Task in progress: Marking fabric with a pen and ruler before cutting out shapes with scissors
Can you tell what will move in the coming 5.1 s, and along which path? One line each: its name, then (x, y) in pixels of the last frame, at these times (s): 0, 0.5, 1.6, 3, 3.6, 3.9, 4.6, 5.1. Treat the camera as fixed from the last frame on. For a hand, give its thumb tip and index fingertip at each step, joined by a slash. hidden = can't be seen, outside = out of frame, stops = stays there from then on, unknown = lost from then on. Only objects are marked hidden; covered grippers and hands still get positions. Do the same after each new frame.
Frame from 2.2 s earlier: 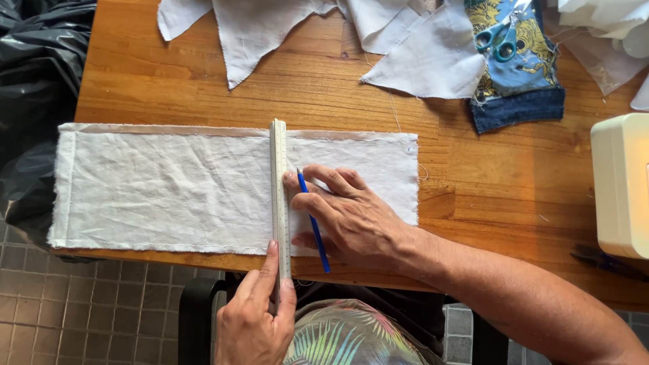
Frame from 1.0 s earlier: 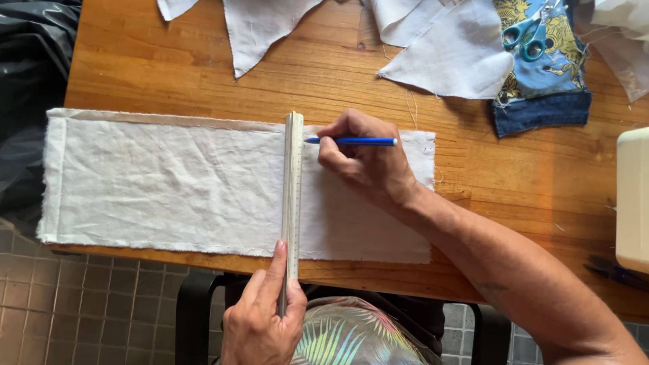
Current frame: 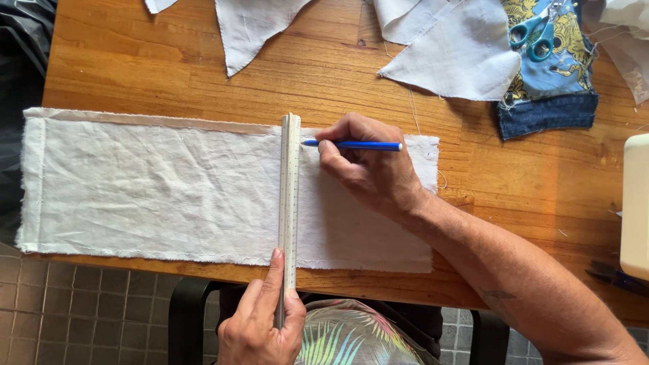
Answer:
white triangular scale ruler: (288, 223) (289, 223) (368, 222) (393, 245) (392, 245) (392, 246) (312, 231) (254, 241)
blue pen: (353, 145) (353, 145) (411, 235) (476, 155) (471, 156) (470, 156) (397, 347) (366, 346)
left hand: (283, 288)/(277, 251) (283, 288)/(277, 251) (360, 301)/(353, 253) (389, 297)/(387, 250) (389, 297)/(384, 248) (389, 296)/(385, 248) (326, 292)/(300, 243) (325, 344)/(284, 293)
right hand: (324, 143)/(325, 145) (325, 144)/(325, 146) (362, 239)/(390, 233) (450, 156)/(434, 134) (436, 151)/(431, 154) (437, 151)/(431, 155) outside/(350, 310) (341, 360)/(344, 334)

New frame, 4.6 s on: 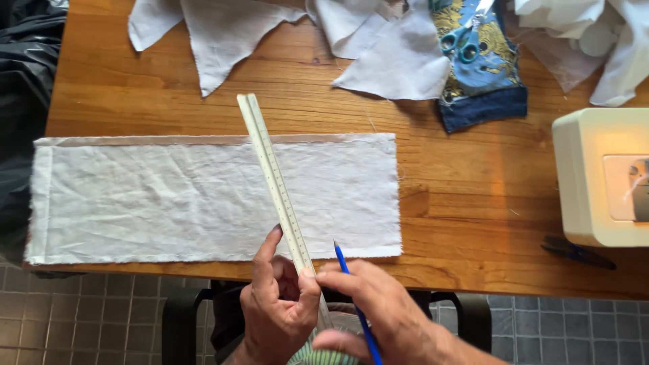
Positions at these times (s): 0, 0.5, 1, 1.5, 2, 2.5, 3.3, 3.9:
white triangular scale ruler: (286, 218) (234, 229) (347, 183) (353, 156) stops
blue pen: (358, 304) (338, 314) (464, 220) (469, 153) (472, 153) stops
left hand: (303, 272)/(276, 229) (303, 317)/(262, 271) (243, 194)/(221, 160) (264, 163)/(260, 151) (260, 160)/(262, 149) stops
right hand: (317, 348)/(315, 277) (319, 331)/(316, 304) (433, 208)/(423, 205) (431, 160)/(435, 157) (435, 154)/(437, 151) stops

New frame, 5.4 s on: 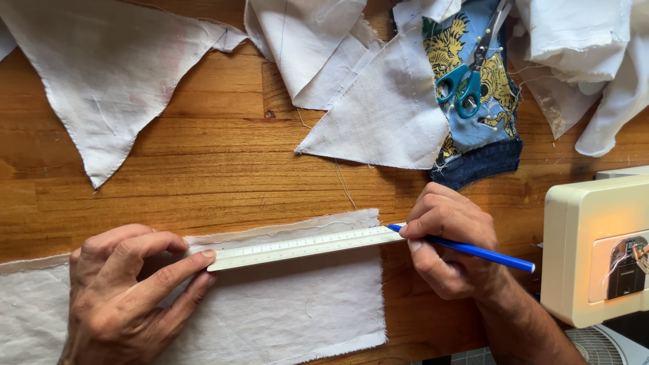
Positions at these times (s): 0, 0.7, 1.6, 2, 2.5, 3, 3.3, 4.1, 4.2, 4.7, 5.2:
white triangular scale ruler: (330, 243) (346, 242) (337, 250) (329, 245) (341, 299) (396, 267) (318, 323) (275, 350) (275, 349) (281, 345) (285, 348)
blue pen: (461, 246) (412, 256) (286, 253) (420, 236) (451, 297) (478, 341) outside outside outside outside outside
left hand: (209, 264)/(210, 251) (209, 269)/(206, 256) (207, 270)/(204, 256) (214, 264)/(208, 253) (214, 329)/(202, 318) (214, 347)/(182, 293) (230, 348)/(177, 290) (270, 325)/(202, 256) (271, 327)/(203, 255) (274, 328)/(203, 256) (277, 328)/(205, 257)
right hand: (412, 234)/(409, 239) (358, 255)/(354, 247) (250, 260)/(242, 253) (378, 244)/(388, 215) (416, 282)/(415, 283) (452, 316)/(454, 314) outside outside outside outside outside

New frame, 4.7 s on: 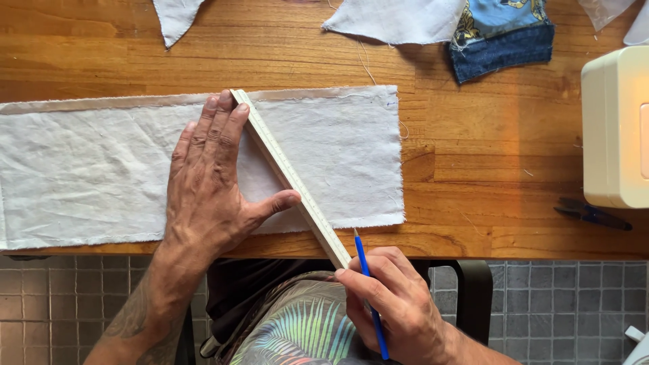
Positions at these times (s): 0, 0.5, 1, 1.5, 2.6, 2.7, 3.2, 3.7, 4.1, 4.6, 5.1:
white triangular scale ruler: (301, 198) (304, 198) (307, 202) (307, 201) (306, 200) (307, 200) (306, 201) (306, 202) (304, 198) (305, 198) (345, 167)
blue pen: (371, 294) (381, 291) (312, 132) (299, 122) (302, 126) (303, 126) (307, 126) (313, 138) (400, 280) (372, 288) (363, 296)
left hand: (298, 200)/(241, 107) (301, 203)/(243, 108) (302, 202)/(243, 109) (302, 199)/(243, 107) (299, 200)/(243, 110) (299, 199)/(244, 109) (301, 201)/(244, 110) (302, 203)/(244, 110) (303, 202)/(243, 108) (291, 193)/(239, 109) (377, 213)/(328, 124)
right hand: (352, 285)/(340, 273) (345, 292)/(344, 268) (298, 132)/(286, 126) (286, 124)/(277, 116) (289, 127)/(281, 116) (289, 128)/(281, 116) (293, 128)/(286, 117) (296, 139)/(290, 133) (379, 278)/(375, 276) (355, 294)/(351, 287) (342, 299)/(340, 288)

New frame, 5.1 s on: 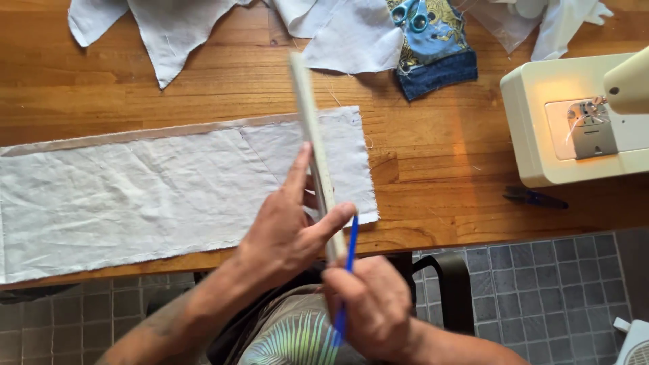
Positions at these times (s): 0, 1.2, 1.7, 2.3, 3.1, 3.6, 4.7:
white triangular scale ruler: (320, 172) (334, 179) (335, 184) (332, 184) (334, 181) (332, 193) (325, 187)
blue pen: (347, 279) (363, 83) (360, 81) (361, 81) (362, 81) (360, 85) (363, 202)
left hand: (352, 211)/(304, 141) (307, 248)/(301, 223) (307, 247)/(304, 226) (305, 244)/(302, 223) (308, 249)/(309, 209) (309, 229)/(328, 173) (306, 260)/(338, 145)
right hand: (328, 283)/(326, 274) (367, 90)/(356, 92) (369, 90)/(353, 93) (376, 93)/(353, 92) (371, 89)/(353, 93) (369, 90)/(351, 96) (354, 213)/(351, 212)

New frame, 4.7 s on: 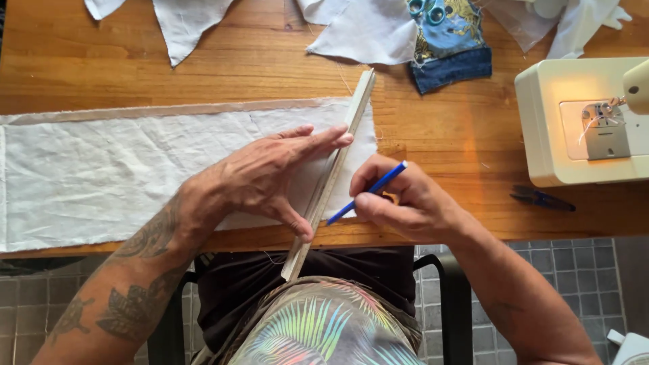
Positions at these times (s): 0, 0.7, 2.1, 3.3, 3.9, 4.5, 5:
white triangular scale ruler: (331, 172) (329, 172) (209, 25) (196, 19) stops
blue pen: (367, 193) (384, 125) (378, 165) (412, 145) stops
teal-handled scissors: (431, 8) (431, 8) (431, 8) outside outside (465, 2) (494, 17)
blue and gold patterned denim pin pad: (449, 39) (449, 39) (449, 39) (449, 39) (449, 39) (457, 26) (455, 21)
left hand: (307, 246)/(346, 133) (308, 250)/(332, 115) (193, 32)/(177, 29) (261, 178)/(218, 117) (272, 188)/(219, 106) (294, 227)/(281, 223) (292, 211)/(283, 213)
right hand: (358, 201)/(355, 200) (370, 136)/(369, 132) (367, 195)/(367, 158) (439, 14)/(449, 1) (436, 13)/(461, 3) (458, 19)/outside (506, 44)/(507, 20)

